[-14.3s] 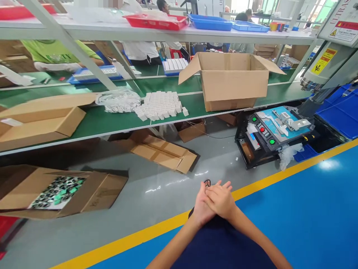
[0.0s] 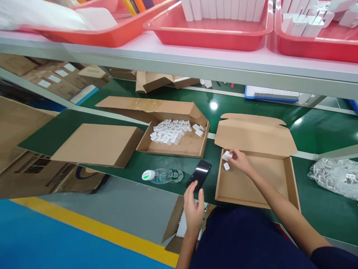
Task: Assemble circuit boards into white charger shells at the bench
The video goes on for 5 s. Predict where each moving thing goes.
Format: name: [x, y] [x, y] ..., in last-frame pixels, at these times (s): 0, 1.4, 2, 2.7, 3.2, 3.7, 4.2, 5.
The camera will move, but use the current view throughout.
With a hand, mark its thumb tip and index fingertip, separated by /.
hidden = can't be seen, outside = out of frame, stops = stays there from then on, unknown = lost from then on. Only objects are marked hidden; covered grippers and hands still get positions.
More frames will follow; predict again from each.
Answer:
white charger shell: [227, 155] [242, 217] [240, 217] [235, 219] [213, 225] [220, 221] [213, 219] [213, 228]
left hand: [201, 189]/[198, 181] [243, 213]/[248, 208] [245, 216]/[247, 208] [245, 226]/[243, 206] [218, 225]/[223, 210] [229, 221]/[228, 209] [224, 225]/[219, 210] [229, 236]/[222, 215]
right hand: [225, 158]/[226, 154] [254, 197]/[244, 205] [251, 216]/[241, 213] [241, 214]/[233, 213] [217, 219]/[213, 222] [222, 218]/[219, 220] [219, 215]/[216, 215] [228, 223]/[217, 225]

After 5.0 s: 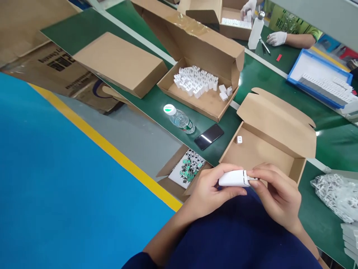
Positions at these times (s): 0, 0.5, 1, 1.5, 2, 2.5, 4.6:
white charger shell: [235, 179] [240, 173] [230, 163] [236, 144] [235, 143] [238, 137] hidden
left hand: [249, 193]/[245, 172] [253, 176]/[252, 159] [231, 161]/[231, 157] [223, 154]/[223, 143] [223, 159]/[229, 142] [222, 158]/[228, 142] [160, 122]/[153, 126]
right hand: [251, 181]/[246, 176] [252, 173]/[244, 165] [228, 171]/[229, 156] [234, 146]/[236, 144] [232, 142]/[235, 140] [236, 137]/[240, 129] [214, 98]/[217, 94]

